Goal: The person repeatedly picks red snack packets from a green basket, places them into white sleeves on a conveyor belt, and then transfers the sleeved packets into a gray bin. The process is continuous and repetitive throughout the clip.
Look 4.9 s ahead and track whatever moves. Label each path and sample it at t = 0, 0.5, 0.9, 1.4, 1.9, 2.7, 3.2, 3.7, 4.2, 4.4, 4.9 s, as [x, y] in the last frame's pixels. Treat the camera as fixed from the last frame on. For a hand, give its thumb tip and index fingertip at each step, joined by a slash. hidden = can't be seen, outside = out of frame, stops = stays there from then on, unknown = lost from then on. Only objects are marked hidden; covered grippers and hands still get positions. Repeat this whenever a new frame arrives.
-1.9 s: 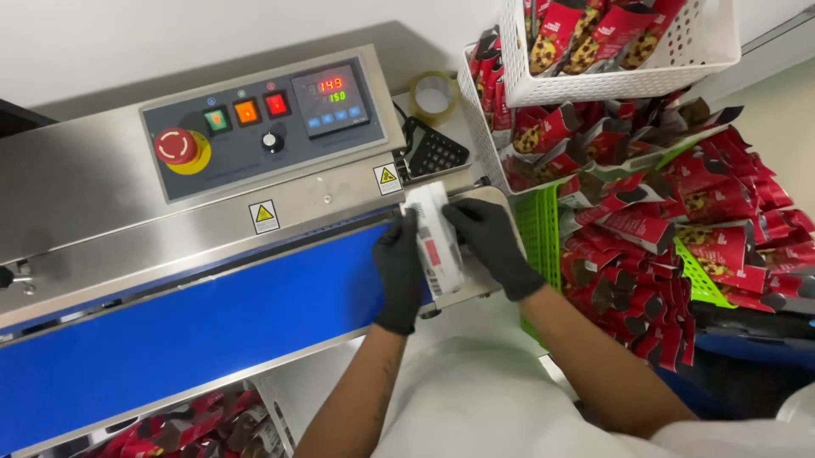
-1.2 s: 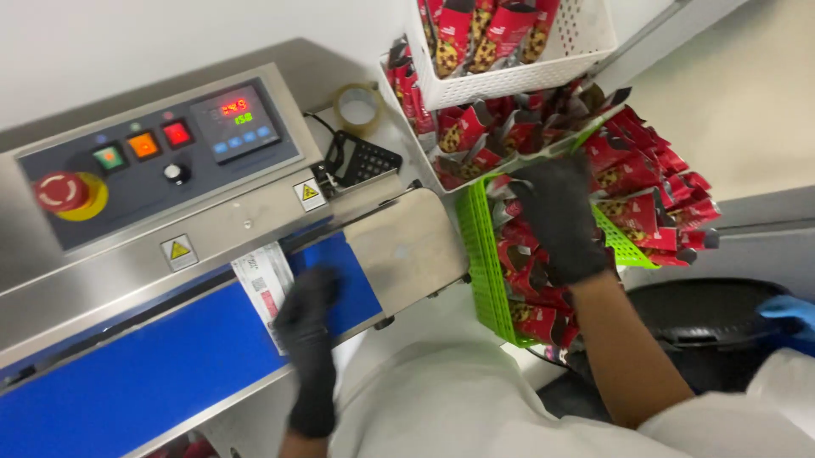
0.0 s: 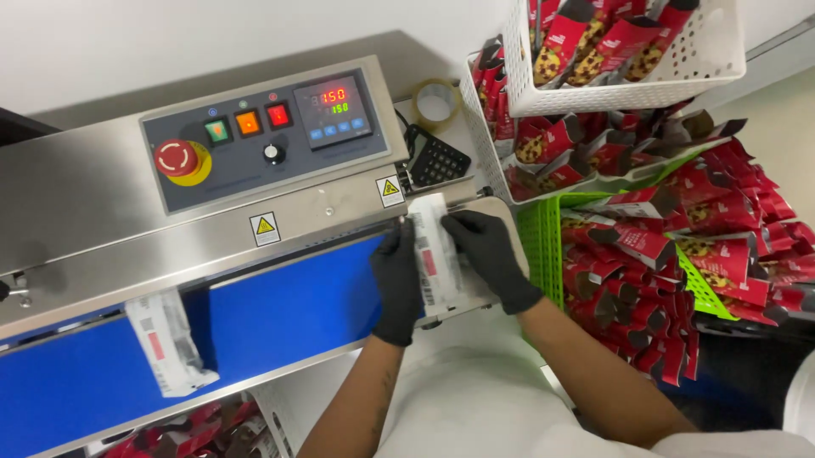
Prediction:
red and white snack packet: [436, 252] [368, 282] [368, 282] [368, 282] [368, 282] hidden hidden hidden hidden hidden hidden
red and white snack packet: hidden hidden [584, 263] [449, 272] [436, 255] [330, 296] [330, 296] [330, 296] [330, 296] hidden hidden
red and white snack packet: hidden hidden hidden hidden hidden [601, 239] [496, 260] [461, 256] [395, 267] [371, 277] [371, 277]
left hand: [415, 215]/[417, 223] [283, 287]/[284, 274] [557, 303]/[525, 223] [463, 236]/[446, 233] [425, 215]/[419, 232] [426, 282]/[410, 270] [526, 278]/[503, 234] [468, 231]/[461, 238] [348, 236]/[354, 245] [300, 279]/[318, 281] [558, 327]/[544, 247]
right hand: [438, 218]/[442, 216] [562, 216]/[580, 168] [587, 279]/[594, 243] [450, 311]/[445, 282] [434, 221]/[439, 220] [612, 236]/[611, 230] [490, 320]/[491, 250] [473, 232]/[473, 226] [407, 228]/[412, 220] [509, 229]/[515, 205] [588, 293]/[585, 279]

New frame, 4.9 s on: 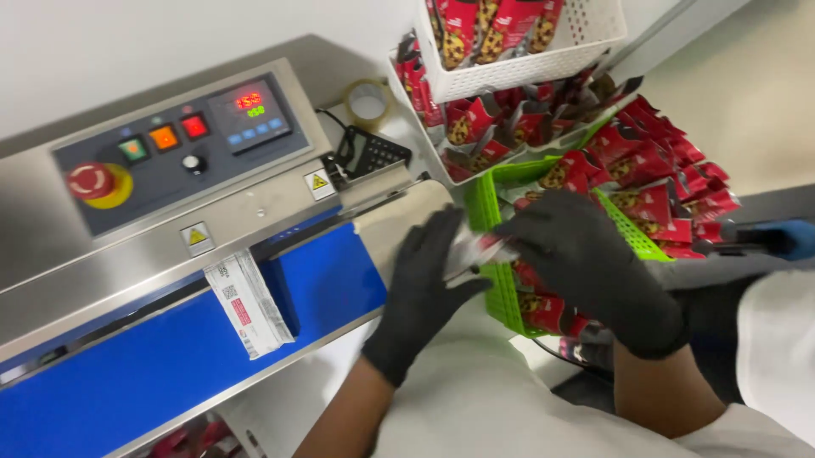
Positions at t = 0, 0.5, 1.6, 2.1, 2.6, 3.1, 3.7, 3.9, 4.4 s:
red and white snack packet: [478, 251] [387, 230] [78, 317] [78, 317] [78, 317] [78, 317] hidden hidden hidden
red and white snack packet: hidden hidden hidden [507, 253] [375, 233] [332, 258] [267, 316] stops
red and white snack packet: hidden hidden hidden hidden hidden hidden [549, 219] [506, 260] [376, 238]
left hand: [492, 284]/[463, 210] [414, 213]/[403, 219] [242, 295]/[246, 286] [505, 262]/[500, 239] [379, 213]/[385, 220] [288, 253]/[290, 254] [444, 271]/[429, 235] [490, 275]/[485, 215] [375, 208]/[365, 210]
right hand: [506, 244]/[502, 233] [405, 293]/[399, 273] [488, 208]/[484, 182] [495, 254]/[496, 233] [402, 207]/[405, 210] [359, 218]/[361, 214] [553, 213]/[555, 201] [529, 238]/[519, 222] [386, 284]/[380, 253]

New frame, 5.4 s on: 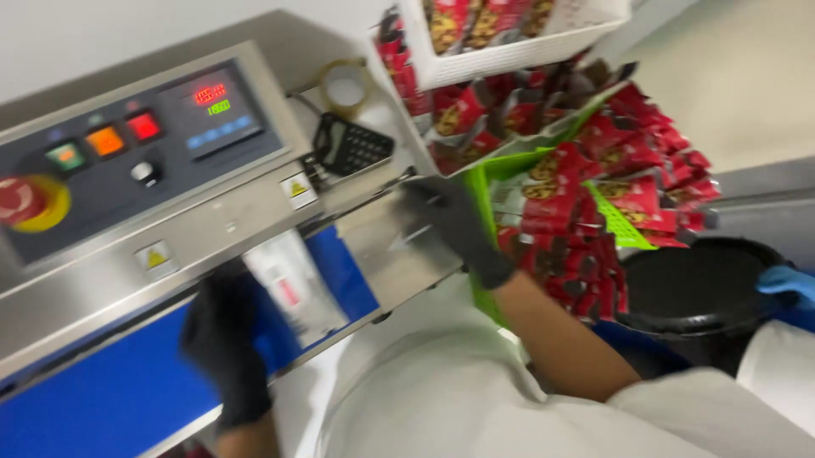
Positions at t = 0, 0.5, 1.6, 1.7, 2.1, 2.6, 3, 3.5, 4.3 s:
red and white snack packet: [535, 210] [544, 199] [374, 245] [365, 245] [311, 285] [311, 285] [311, 285] [311, 285] hidden
red and white snack packet: hidden hidden hidden hidden hidden [513, 199] [425, 252] [382, 246] [280, 304]
left hand: [220, 285]/[231, 287] [389, 269]/[394, 256] [357, 220]/[357, 222] [342, 224]/[348, 231] [245, 268]/[247, 268] [408, 273]/[390, 241] [448, 253]/[426, 221] [368, 224]/[360, 225] [204, 319]/[210, 305]
right hand: [414, 194]/[410, 187] [577, 171]/[580, 174] [373, 209]/[380, 208] [355, 213]/[363, 212] [360, 211]/[361, 202] [516, 186]/[519, 178] [433, 290]/[420, 223] [390, 219]/[390, 212] [521, 185]/[515, 149]

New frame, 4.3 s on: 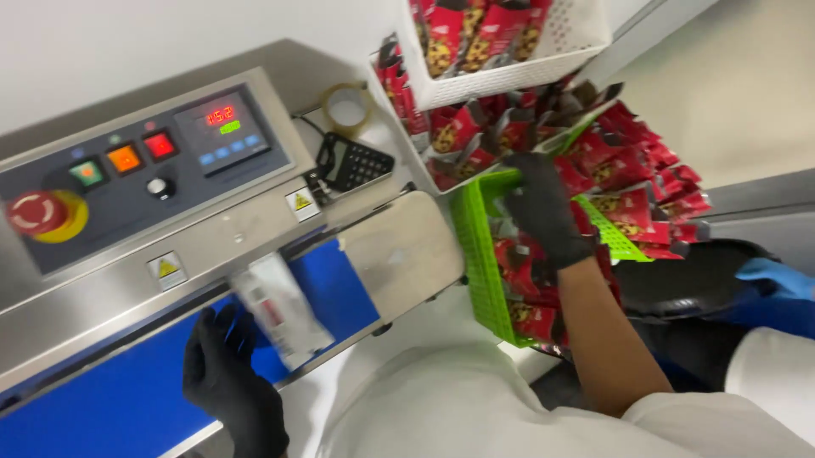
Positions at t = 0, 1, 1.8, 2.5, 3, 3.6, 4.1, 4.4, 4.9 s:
red and white snack packet: hidden [392, 244] [363, 259] outside stops
red and white snack packet: [547, 184] [547, 184] [547, 184] [554, 180] [418, 244] [376, 254] [108, 281] stops
left hand: [207, 322]/[213, 309] [435, 248]/[431, 262] [332, 228]/[338, 234] [221, 342]/[205, 329] [431, 264]/[423, 248] [339, 240]/[347, 245] [190, 338]/[205, 329] [196, 453]/[210, 422] outside
right hand: [513, 196]/[507, 161] [416, 297]/[398, 243] [360, 226]/[368, 222] [576, 161]/[581, 156] [484, 241]/[465, 196] [362, 230]/[368, 227] [368, 242]/[365, 233] [421, 301]/[412, 289] [414, 324]/[404, 315]

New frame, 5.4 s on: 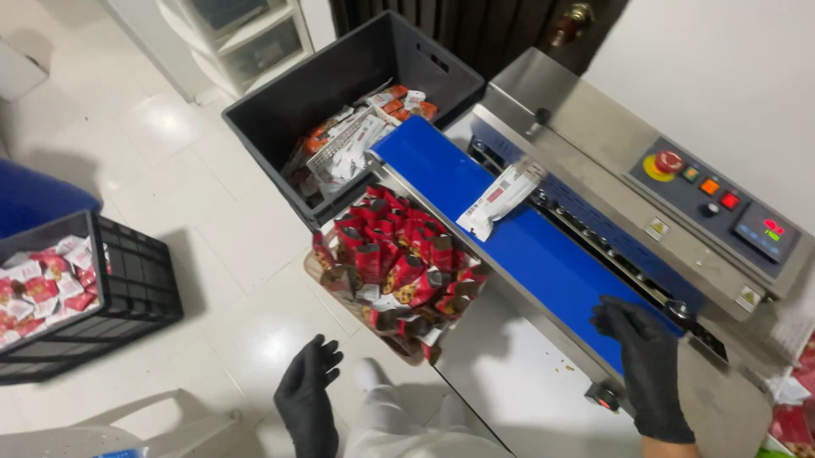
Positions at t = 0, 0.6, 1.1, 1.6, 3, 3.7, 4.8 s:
red and white snack packet: hidden hidden [368, 128] [223, 116] outside [734, 351] [653, 287]
left hand: [313, 346]/[322, 336] [101, 257]/[120, 257] unknown
right hand: [608, 312]/[600, 300] [317, 181]/[319, 171] [371, 154]/[397, 160] [258, 155]/[263, 159] outside [705, 347]/[701, 353] outside

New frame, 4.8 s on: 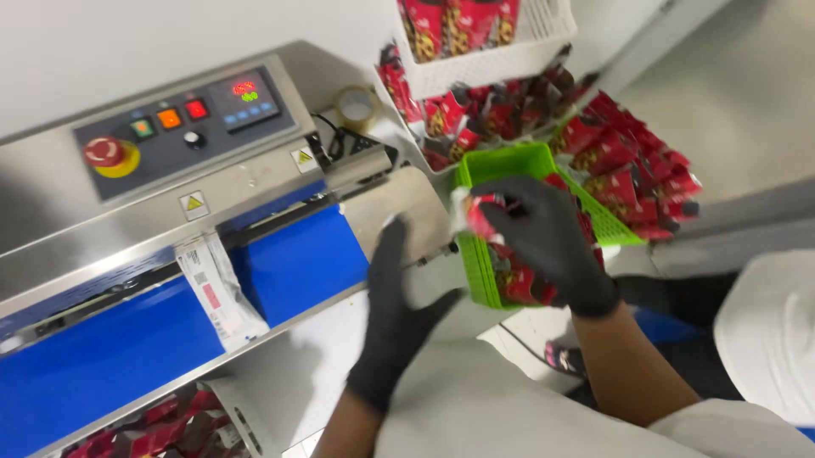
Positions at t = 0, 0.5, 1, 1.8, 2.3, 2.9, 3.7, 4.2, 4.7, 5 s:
red and white snack packet: [479, 214] [378, 204] [360, 204] [258, 238] [258, 238] [258, 238] [258, 238] hidden hidden hidden
red and white snack packet: hidden hidden [506, 186] [515, 199] [441, 176] [339, 157] [290, 216] [229, 285] stops
red and white snack packet: hidden hidden hidden hidden hidden [519, 176] [519, 176] [530, 183] [539, 189] [538, 177]
left hand: [449, 282]/[405, 229] [386, 194]/[378, 201] [349, 186]/[350, 197] [282, 248]/[286, 247] [442, 215]/[430, 169] [365, 174]/[362, 178] [264, 221]/[273, 226] [247, 345]/[254, 331] [333, 358]/[341, 339] [385, 333]/[383, 316]
right hand: [480, 204]/[476, 188] [391, 245]/[385, 224] [360, 179]/[367, 182] [539, 198]/[546, 197] [474, 171]/[467, 161] [374, 196]/[380, 182] [329, 197]/[332, 194] [470, 203]/[466, 190] [560, 180]/[568, 169] [555, 163]/[561, 171]

